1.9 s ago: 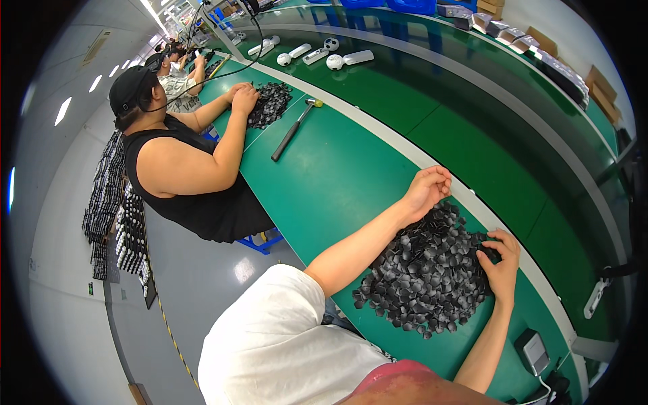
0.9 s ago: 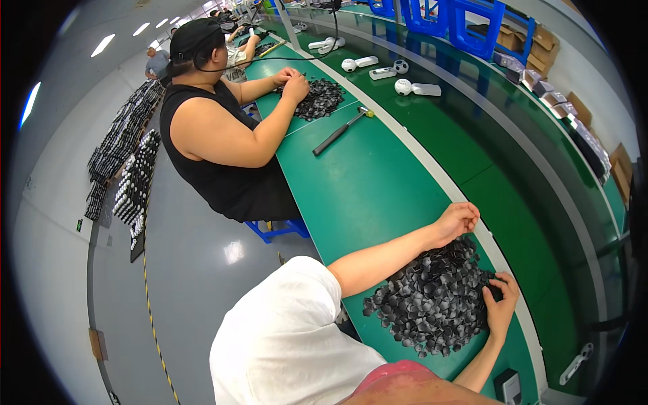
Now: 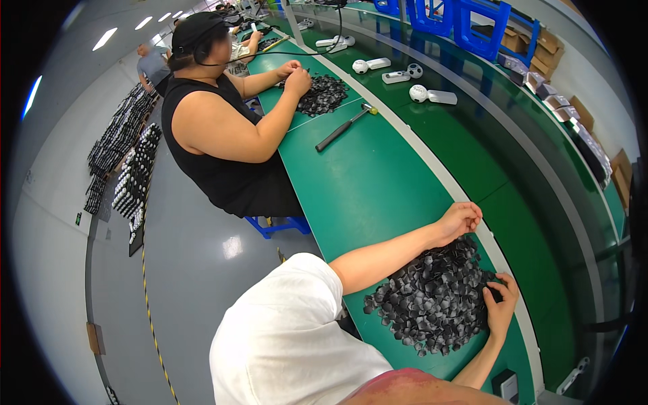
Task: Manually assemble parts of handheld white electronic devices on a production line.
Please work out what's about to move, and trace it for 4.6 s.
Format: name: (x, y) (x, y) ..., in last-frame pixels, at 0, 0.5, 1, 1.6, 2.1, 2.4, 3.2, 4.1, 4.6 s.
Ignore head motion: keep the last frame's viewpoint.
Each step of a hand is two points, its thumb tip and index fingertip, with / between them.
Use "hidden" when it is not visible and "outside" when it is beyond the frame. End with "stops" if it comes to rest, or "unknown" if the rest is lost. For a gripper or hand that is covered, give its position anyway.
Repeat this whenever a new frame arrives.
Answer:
white handheld fan with soccer-ball head: (430, 95) (430, 95) (430, 95) (430, 95) (430, 95) (430, 95) (477, 130) (576, 300) (579, 319)
small black pentagon patch: hidden hidden hidden hidden hidden (469, 203) hidden hidden (528, 255)
left hand: (476, 215)/(478, 216) (475, 215)/(477, 215) (475, 215)/(477, 216) (470, 239)/(472, 234) (469, 199)/(470, 198) (468, 202)/(470, 200) (458, 141)/(458, 138) (534, 274)/(537, 272) (525, 254)/(533, 255)
right hand: (486, 293)/(491, 288) (484, 295)/(490, 289) (483, 296)/(491, 287) (485, 293)/(494, 282) (492, 288)/(497, 281) (492, 286)/(496, 280) (494, 281)/(497, 276) (535, 244)/(579, 239) (541, 274)/(581, 262)

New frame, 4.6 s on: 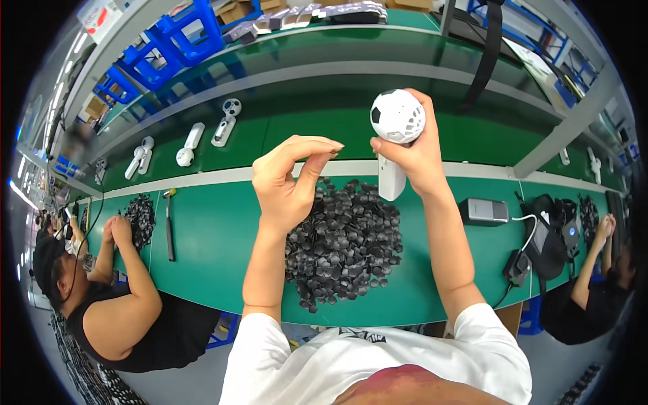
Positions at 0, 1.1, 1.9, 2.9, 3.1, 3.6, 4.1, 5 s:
white handheld fan with soccer-ball head: (396, 134) (429, 110) (378, 112) (365, 117) (375, 112) (377, 99) (363, 115) (367, 106)
small black pentagon patch: (334, 152) hidden (322, 150) (357, 162) hidden hidden hidden hidden
left hand: (333, 153)/(335, 147) (321, 149)/(323, 148) (319, 145)/(313, 147) (356, 163)/(346, 163) (361, 162)/(344, 158) (349, 197)/(350, 180) (349, 221)/(352, 212) (302, 160)/(304, 153)
right hand: (372, 142)/(396, 90) (394, 107)/(401, 92) (357, 172)/(340, 115) (361, 171)/(346, 115) (365, 172)/(351, 117) (363, 152)/(353, 89) (344, 158)/(336, 109) (343, 147)/(345, 109)

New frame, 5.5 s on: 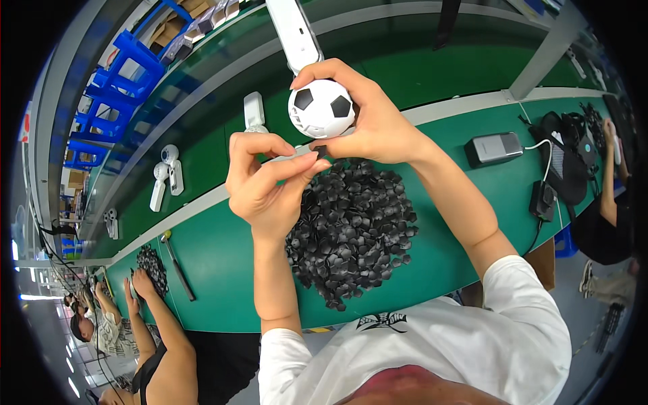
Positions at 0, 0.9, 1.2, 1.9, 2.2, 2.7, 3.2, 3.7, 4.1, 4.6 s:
white handheld fan with soccer-ball head: (312, 81) (327, 86) (331, 80) (363, 56) (320, 85) (300, 119) (314, 113) (360, 75) (354, 84) (322, 121)
small black pentagon patch: (302, 150) (339, 104) hidden hidden hidden hidden hidden hidden hidden hidden
small black pentagon patch: hidden hidden hidden (335, 157) (319, 144) (313, 177) hidden hidden hidden hidden
left hand: (326, 163)/(306, 153) (320, 141)/(311, 132) (338, 168)/(342, 155) (331, 160)/(334, 155) (325, 154)/(311, 146) (323, 184)/(294, 178) (253, 149)/(236, 117) (332, 157)/(331, 149) (321, 143)/(313, 139) (305, 143)/(301, 142)
right hand: (317, 150)/(297, 91) (326, 112)/(307, 66) (330, 94)/(320, 70) (386, 37)/(366, 54) (328, 96)/(317, 65) (325, 218)/(284, 96) (304, 161)/(301, 89) (379, 22)/(355, 41) (358, 44)/(336, 53) (297, 94)/(299, 104)

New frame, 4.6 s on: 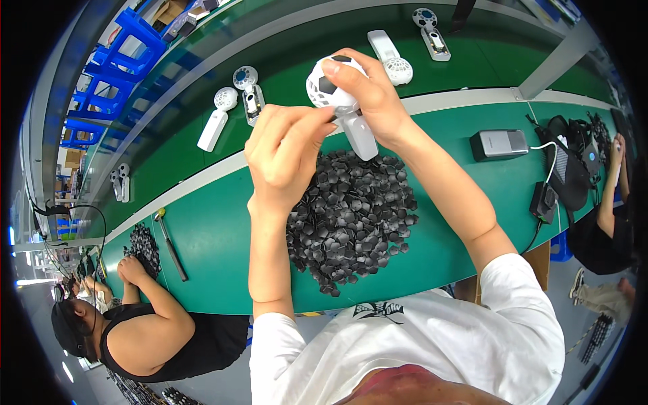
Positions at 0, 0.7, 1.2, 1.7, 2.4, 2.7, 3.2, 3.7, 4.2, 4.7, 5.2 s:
white handheld fan with soccer-ball head: (342, 99) (323, 111) (313, 90) (323, 103) (316, 124) (397, 90) (428, 54) (500, 53) stops
white handheld fan with soccer-ball head: (251, 94) (251, 94) (251, 94) (251, 94) (251, 94) (251, 94) (251, 94) (361, 49) (448, 18) (391, 37) (372, 67)
small black pentagon patch: (333, 118) hidden hidden (321, 140) (325, 139) hidden hidden hidden hidden hidden hidden
left hand: (324, 119)/(322, 116) (307, 114)/(284, 95) (311, 119)/(296, 111) (310, 137)/(302, 133) (296, 123)/(275, 100) (258, 120)/(248, 102) (288, 122)/(283, 112) (352, 181)/(347, 174) (350, 169)/(339, 165) (349, 177)/(340, 170) (313, 134)/(308, 133)
right hand: (325, 68)/(320, 80) (295, 124)/(302, 88) (297, 135)/(320, 43) (312, 174)/(309, 55) (311, 165)/(299, 83) (437, 51)/(352, 50) (416, 43)/(436, 36) (355, 73)/(368, 51) (384, 33)/(386, 16) (357, 59)/(360, 3) (348, 92)/(342, 12)

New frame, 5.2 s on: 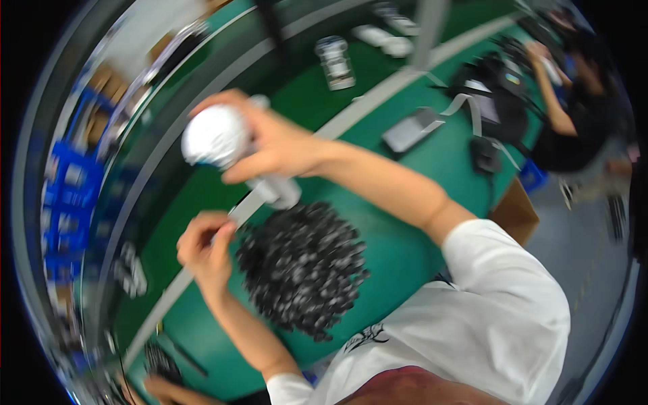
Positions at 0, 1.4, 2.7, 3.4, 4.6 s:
white handheld fan with soccer-ball head: (235, 152) (216, 216) (223, 222) (237, 207) (219, 220)
small black pentagon patch: (233, 219) (232, 238) (220, 232) hidden (221, 143)
left hand: (230, 220)/(226, 221) (232, 233)/(203, 226) (211, 249)/(185, 196) (244, 202)/(240, 190) (220, 204)/(214, 197)
right hand: (230, 181)/(196, 115) (237, 242)/(186, 187) (220, 247)/(194, 194) (193, 153)/(196, 153) (218, 135)/(216, 158)

